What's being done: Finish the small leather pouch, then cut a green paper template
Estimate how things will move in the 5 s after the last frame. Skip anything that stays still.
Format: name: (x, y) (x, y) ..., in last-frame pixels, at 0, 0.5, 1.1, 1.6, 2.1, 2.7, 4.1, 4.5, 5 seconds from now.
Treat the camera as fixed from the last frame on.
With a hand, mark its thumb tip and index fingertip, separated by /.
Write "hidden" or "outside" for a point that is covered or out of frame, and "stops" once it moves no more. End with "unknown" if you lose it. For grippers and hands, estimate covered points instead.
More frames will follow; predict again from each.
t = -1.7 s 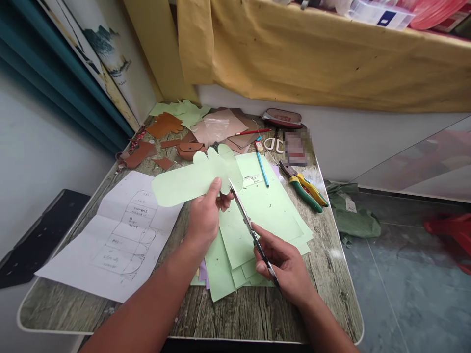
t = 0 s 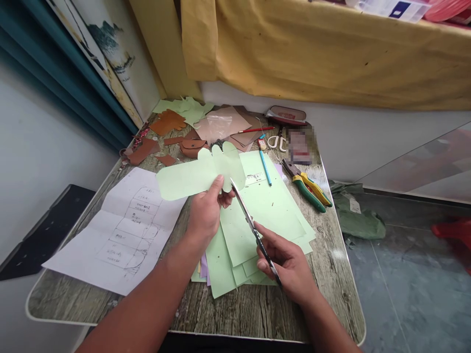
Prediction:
left hand: (225, 175)/(228, 187) (225, 174)/(229, 186) (225, 174)/(228, 187) (225, 174)/(228, 187) (224, 174)/(228, 189) (223, 174)/(227, 189) (215, 167)/(218, 188) (212, 165)/(215, 188) (223, 170)/(229, 188)
right hand: (254, 260)/(249, 223) (254, 260)/(249, 224) (255, 261)/(250, 224) (255, 262)/(251, 225) (255, 261)/(252, 225) (255, 262)/(251, 225) (258, 269)/(250, 226) stops

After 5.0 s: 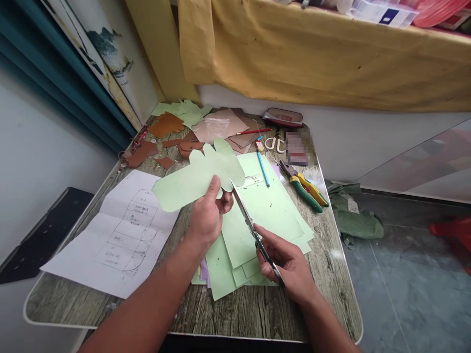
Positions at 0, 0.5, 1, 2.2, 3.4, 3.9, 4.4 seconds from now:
green paper template: (200, 175) (203, 177) (203, 177) (204, 177) (205, 177) (233, 189) (250, 193)
large black-handled scissors: (256, 236) (257, 236) (257, 235) (258, 235) (263, 238) (271, 248) (271, 248)
left hand: (220, 172)/(226, 189) (221, 173)/(227, 191) (223, 173)/(227, 194) (223, 174)/(229, 188) (228, 177)/(229, 193) (253, 197)/(250, 219) (254, 199)/(246, 203)
right hand: (257, 266)/(249, 225) (258, 263)/(251, 224) (257, 264)/(253, 225) (259, 268)/(251, 226) (270, 245)/(259, 230) (270, 201)/(270, 208) (291, 202)/(286, 209)

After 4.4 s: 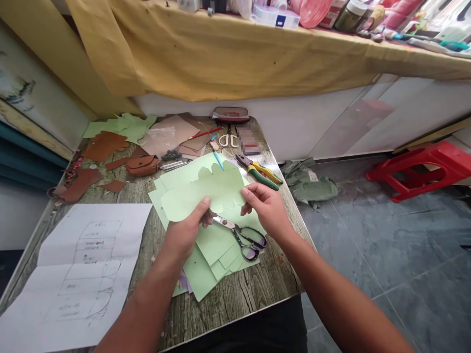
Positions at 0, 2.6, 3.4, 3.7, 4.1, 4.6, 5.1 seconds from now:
green paper template: (206, 192) (178, 183) stops
large black-handled scissors: (239, 233) (226, 232) stops
left hand: (210, 196)/(206, 202) (183, 188)/(186, 206) stops
right hand: (242, 189)/(242, 196) (232, 255)/(222, 224) stops

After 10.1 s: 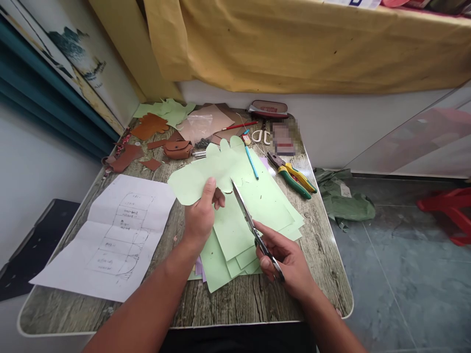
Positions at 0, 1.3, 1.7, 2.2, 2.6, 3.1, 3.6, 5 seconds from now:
green paper template: hidden (203, 168) (207, 172) (222, 180) (233, 180) (250, 243) (243, 201) (254, 193)
large black-handled scissors: (255, 233) (256, 226) (254, 229) (275, 249) stops
right hand: (259, 259)/(249, 222) (274, 251)/(253, 225) (272, 251)/(252, 233) (266, 192)/(256, 194) (271, 179)/(267, 184) (255, 218)/(260, 217) (261, 200)/(259, 195) (290, 196)/(284, 207)

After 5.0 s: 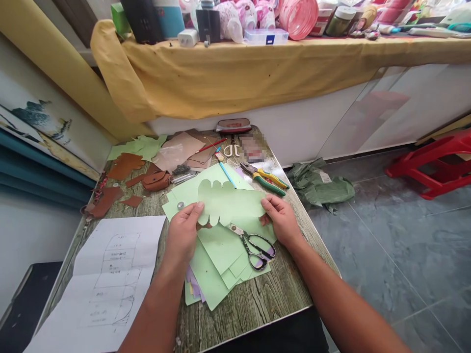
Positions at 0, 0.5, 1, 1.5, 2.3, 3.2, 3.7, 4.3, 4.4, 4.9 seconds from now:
green paper template: (230, 204) (230, 205) (232, 205) (221, 196) (202, 189) (200, 187) (200, 189) (203, 188) stops
large black-handled scissors: (250, 242) (250, 242) (250, 242) (250, 242) (239, 236) (246, 246) (235, 250) (230, 247) stops
left hand: (206, 201)/(208, 210) (209, 203)/(213, 214) (214, 205)/(217, 214) (204, 200)/(205, 205) (188, 197)/(192, 199) (186, 197)/(191, 202) (186, 196)/(191, 200) (188, 197)/(191, 201) (188, 197)/(192, 201) (189, 197)/(195, 202)
right hand: (260, 199)/(260, 209) (259, 200)/(266, 213) (260, 199)/(266, 212) (261, 202)/(260, 206) (260, 258)/(247, 246) (252, 266)/(249, 241) (247, 279)/(239, 244) (242, 275)/(235, 240) (243, 274)/(235, 239) (245, 271)/(236, 239)

